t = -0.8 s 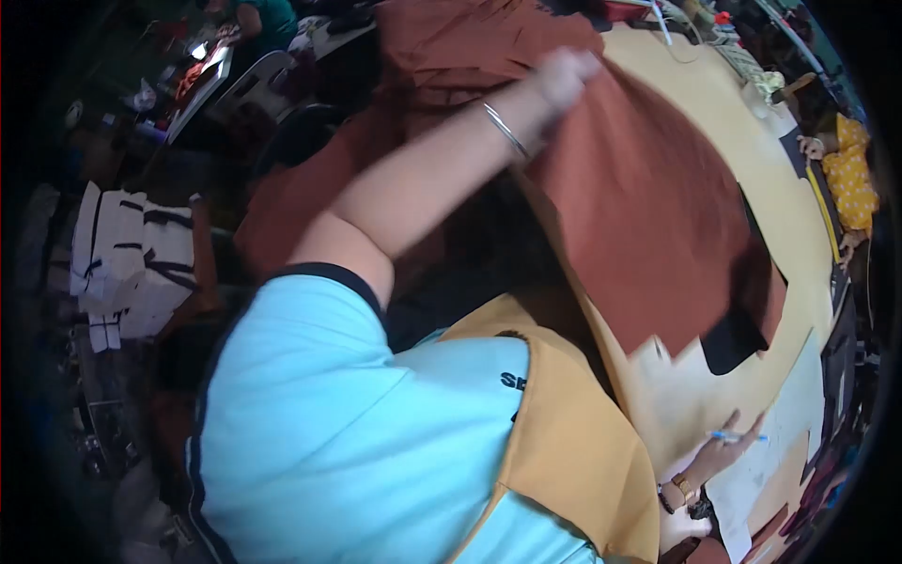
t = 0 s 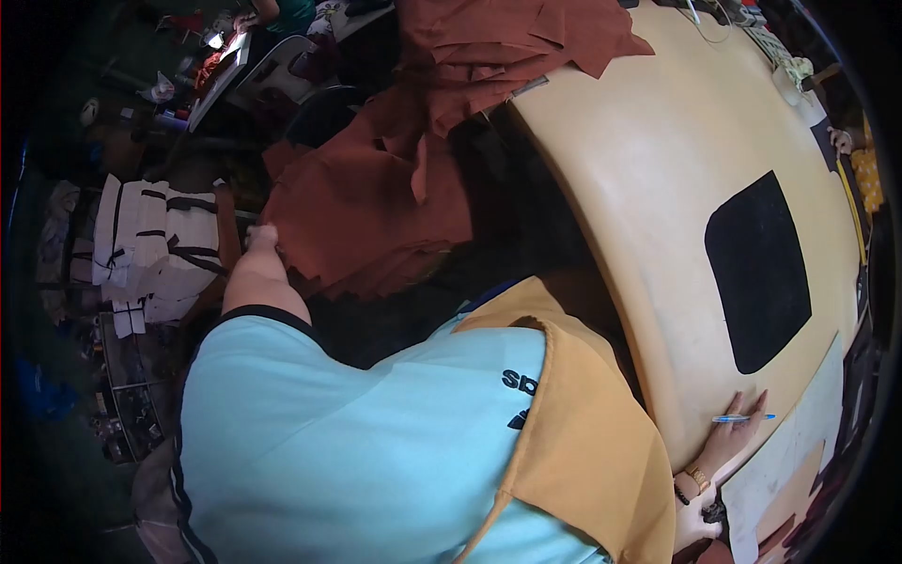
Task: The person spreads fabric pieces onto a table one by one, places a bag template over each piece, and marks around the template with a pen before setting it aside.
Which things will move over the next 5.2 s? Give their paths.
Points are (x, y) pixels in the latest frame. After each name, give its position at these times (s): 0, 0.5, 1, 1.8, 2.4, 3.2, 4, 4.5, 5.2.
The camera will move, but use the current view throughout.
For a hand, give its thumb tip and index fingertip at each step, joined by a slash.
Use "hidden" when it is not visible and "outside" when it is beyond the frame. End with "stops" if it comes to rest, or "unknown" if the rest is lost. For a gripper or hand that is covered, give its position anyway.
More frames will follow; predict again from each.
rust-brown fabric piece: (364, 204) (422, 191) stops
rust-brown fabric piece: (514, 31) (514, 31) outside (774, 224) (745, 274) (781, 394) (859, 289) (744, 312) (731, 315)
blue pen: (743, 417) (744, 419) (744, 419) (746, 420) (739, 414) hidden (828, 457) (709, 473) (738, 543)
left hand: (268, 216)/(259, 225) (390, 155)/(384, 135) (469, 29)/(460, 18) (703, 254)/(721, 232) (684, 323)/(702, 326) (772, 168)/(767, 153) (817, 193)/(821, 191) (668, 272)/(674, 274) (654, 295)/(662, 277)
right hand: (743, 396)/(765, 391) (742, 398)/(767, 393) (742, 399)/(767, 394) (744, 402)/(770, 400) (735, 403)/(745, 393) unknown

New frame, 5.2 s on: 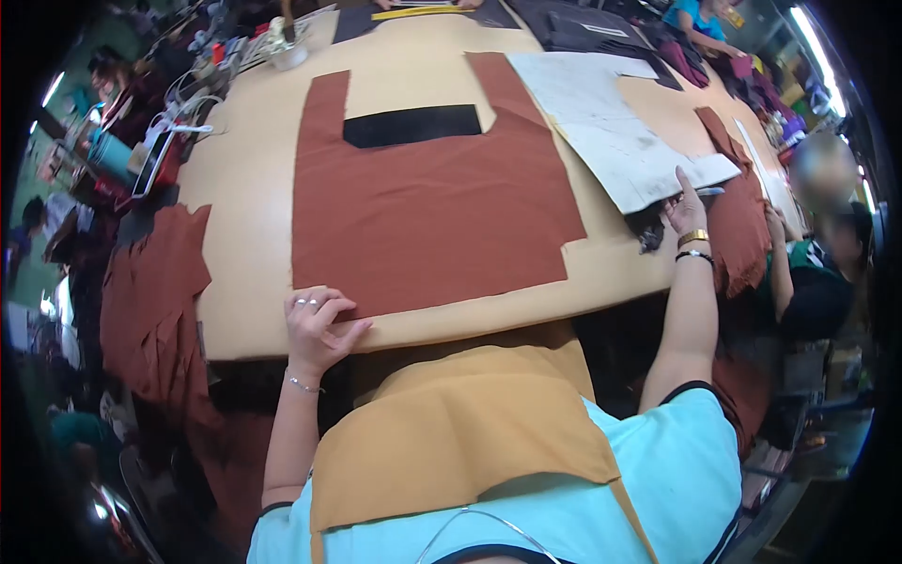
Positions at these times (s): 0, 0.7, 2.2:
pale gray bag template: (606, 130) (656, 87) (436, 215)
blue pen: (698, 195) hidden (580, 184)
left hand: (365, 319)/(349, 311) (353, 234)/(351, 222) (315, 219)/(293, 201)
right hand: (674, 169)/(674, 174) (736, 10)/(721, 7) (552, 182)/(565, 169)

